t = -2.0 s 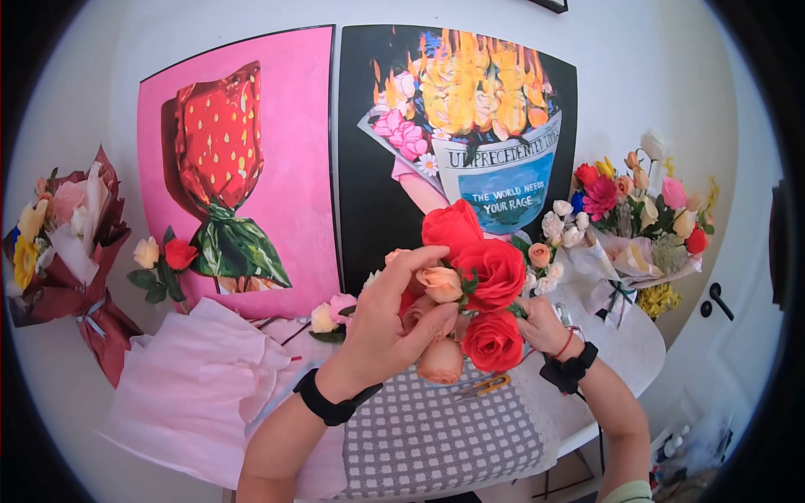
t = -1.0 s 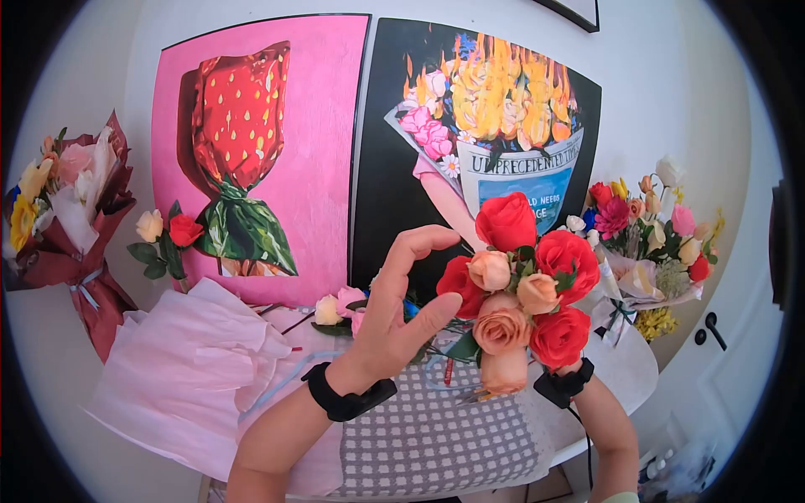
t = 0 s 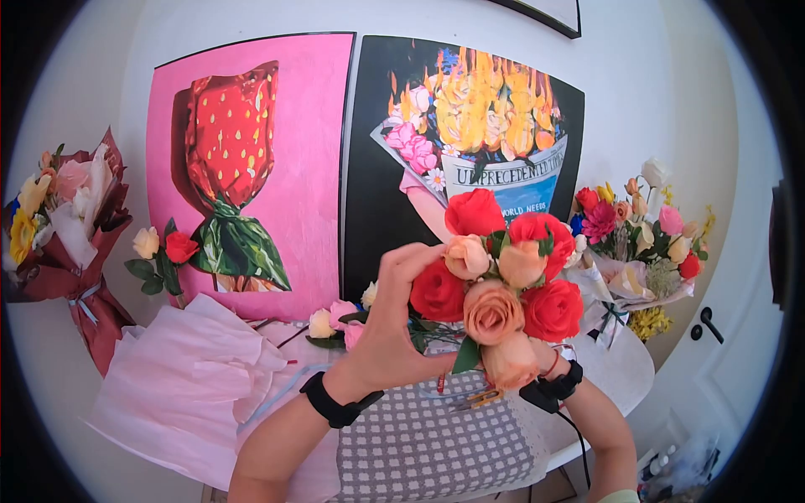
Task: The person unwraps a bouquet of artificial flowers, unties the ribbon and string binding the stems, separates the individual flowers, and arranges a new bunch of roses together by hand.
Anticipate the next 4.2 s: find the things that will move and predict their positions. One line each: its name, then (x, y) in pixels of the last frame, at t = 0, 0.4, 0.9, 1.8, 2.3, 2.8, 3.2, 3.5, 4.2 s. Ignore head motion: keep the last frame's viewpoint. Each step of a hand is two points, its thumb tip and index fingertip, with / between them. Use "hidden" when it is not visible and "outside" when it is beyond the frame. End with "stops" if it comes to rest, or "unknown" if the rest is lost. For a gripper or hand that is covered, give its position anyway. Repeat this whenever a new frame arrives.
bunch of red and peach roses: (498, 287) (482, 271) (449, 253) (445, 257) (472, 267) (472, 279) (476, 268) (459, 264) (439, 268)
single red rose: (551, 311) (527, 297) (487, 252) (490, 266) (530, 290) (526, 316) (529, 279) (506, 274) (485, 304)
left hand: (469, 357)/(446, 255) (491, 363)/(449, 272) (421, 292)/(393, 230) (430, 291)/(405, 247) (467, 339)/(423, 242) (482, 366)/(465, 275) (470, 355)/(448, 272) (447, 318)/(442, 276) (439, 315)/(417, 274)
right hand: (486, 338)/(482, 317) (488, 325)/(480, 305) (476, 320)/(485, 351) (472, 324)/(480, 351) (472, 331)/(464, 314) (467, 340)/(461, 331) (471, 320)/(472, 335) (471, 322)/(480, 349) (466, 335)/(477, 355)

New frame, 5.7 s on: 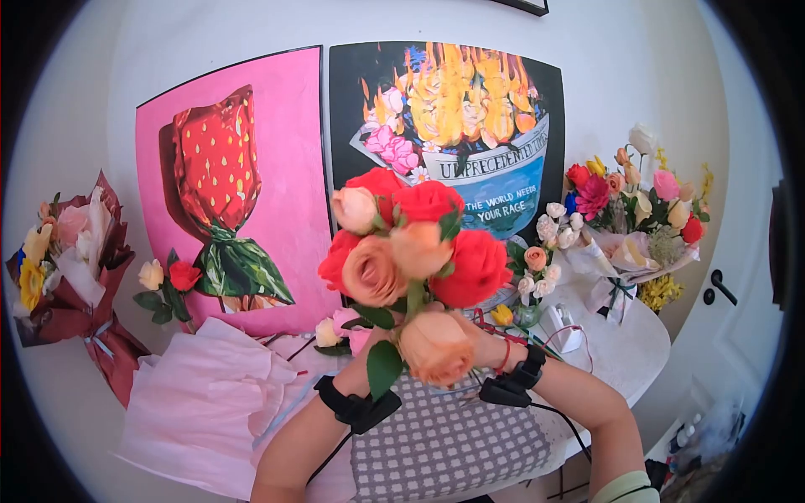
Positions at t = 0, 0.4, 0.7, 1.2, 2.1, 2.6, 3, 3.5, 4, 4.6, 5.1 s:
bunch of red and peach roses: (415, 270) (418, 250) (392, 251) (398, 255) (403, 253) (413, 252) (415, 255) (423, 253) (407, 258) (417, 263) (416, 284)
single red rose: (470, 268) (467, 229) (439, 237) (446, 240) (459, 248) (470, 252) (481, 258) (509, 255) (491, 302) (484, 300) (487, 334)
left hand: (426, 338)/(424, 312) (420, 291)/(401, 263) (394, 275)/(398, 267) (390, 282)/(391, 265) (414, 290)/(408, 278) (417, 291)/(414, 278) (409, 285)/(407, 279) (397, 274)/(395, 273) (398, 278)/(406, 274) (392, 310)/(393, 298) (333, 294)/(350, 277)
right hand: (423, 330)/(419, 335) (424, 325)/(445, 344) (414, 320)/(442, 350) (423, 320)/(446, 354) (428, 319)/(434, 356) (433, 315)/(412, 349) (436, 315)/(405, 327) (450, 303)/(413, 302) (431, 324)/(402, 308) (421, 333)/(421, 355) (428, 375)/(412, 327)

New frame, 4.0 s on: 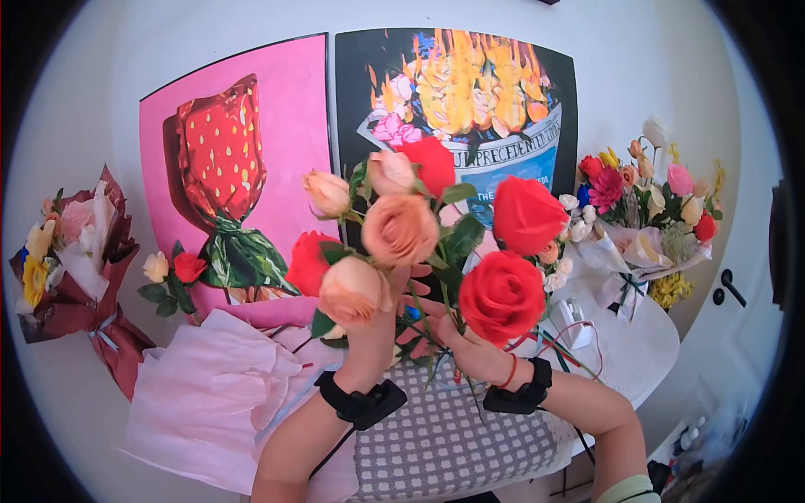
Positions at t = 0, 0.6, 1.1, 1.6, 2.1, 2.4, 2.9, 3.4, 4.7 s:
bunch of red and peach roses: (415, 249) (425, 254) (424, 276) (415, 280) (421, 287) (435, 302) (410, 285) (403, 288) (344, 260)
single red rose: (502, 297) (495, 294) (497, 330) (474, 343) (495, 327) (511, 318) (484, 327) (494, 321) (505, 209)
left hand: (405, 270)/(414, 266) (400, 302)/(401, 290) (340, 285)/(357, 269) (322, 327)/(338, 308) (338, 299)/(353, 278) (365, 286)/(378, 264) (373, 290)/(386, 265) (387, 300)/(400, 273) (385, 257)/(402, 260)
right hand: (440, 319)/(409, 301) (429, 328)/(428, 350) (435, 372)/(419, 321) (423, 370)/(409, 337) (429, 356)/(420, 313) (418, 345)/(407, 294) (431, 353)/(426, 297) (429, 336)/(430, 303) (480, 268)/(461, 269)

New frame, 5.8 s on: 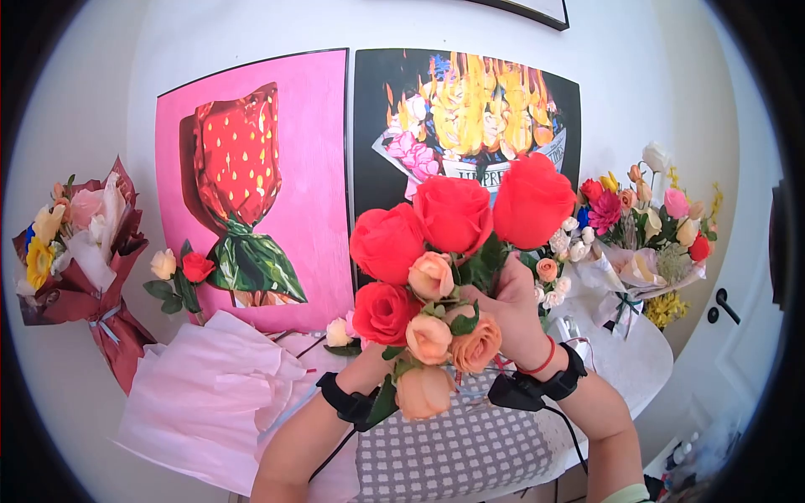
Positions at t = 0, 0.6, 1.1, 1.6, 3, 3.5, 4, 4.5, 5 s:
bunch of red and peach roses: (425, 299) (393, 280) (400, 284) (417, 295) (471, 255) (470, 272) (473, 280) (462, 269) (432, 262)
single red rose: (532, 202) (483, 255) (474, 228) (474, 256) (527, 211) (527, 238) (545, 241) (536, 229) (480, 210)
left hand: (405, 303)/(422, 296) (403, 311)/(418, 304) (395, 319)/(409, 300) (401, 306)/(408, 279) (417, 301)/(399, 240) (410, 312)/(418, 274) (414, 321)/(399, 292) (397, 310)/(404, 259) (382, 295)/(381, 250)
right hand: (454, 283)/(457, 247) (460, 296)/(449, 274) (465, 285)/(466, 270) (456, 298)/(454, 282) (463, 331)/(442, 322) (470, 347)/(452, 333) (475, 335)/(456, 338) (474, 325)/(465, 335) (477, 320)/(471, 327)

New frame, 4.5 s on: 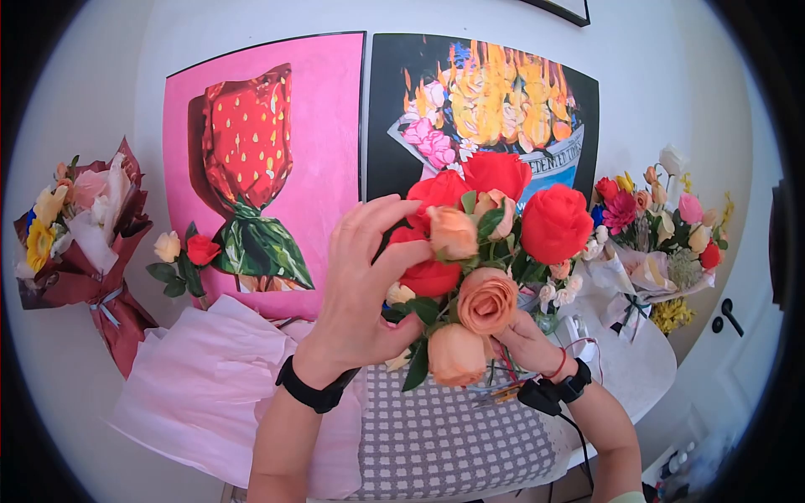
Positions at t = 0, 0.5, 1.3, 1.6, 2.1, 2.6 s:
bunch of red and peach roses: (478, 262) (447, 252) (443, 302) stops
single red rose: (555, 224) (498, 201) (462, 268) stops
left hand: (412, 301)/(424, 247) (397, 285)/(399, 237) (391, 243)/(399, 246) (433, 268)/(436, 273) (488, 390)/(479, 376) (476, 411)/(474, 381)
right hand: (488, 320)/(478, 330) (492, 315)/(485, 322) (483, 339)/(497, 330) (491, 307)/(506, 307) (516, 276)/(508, 286) (509, 290)/(503, 298)

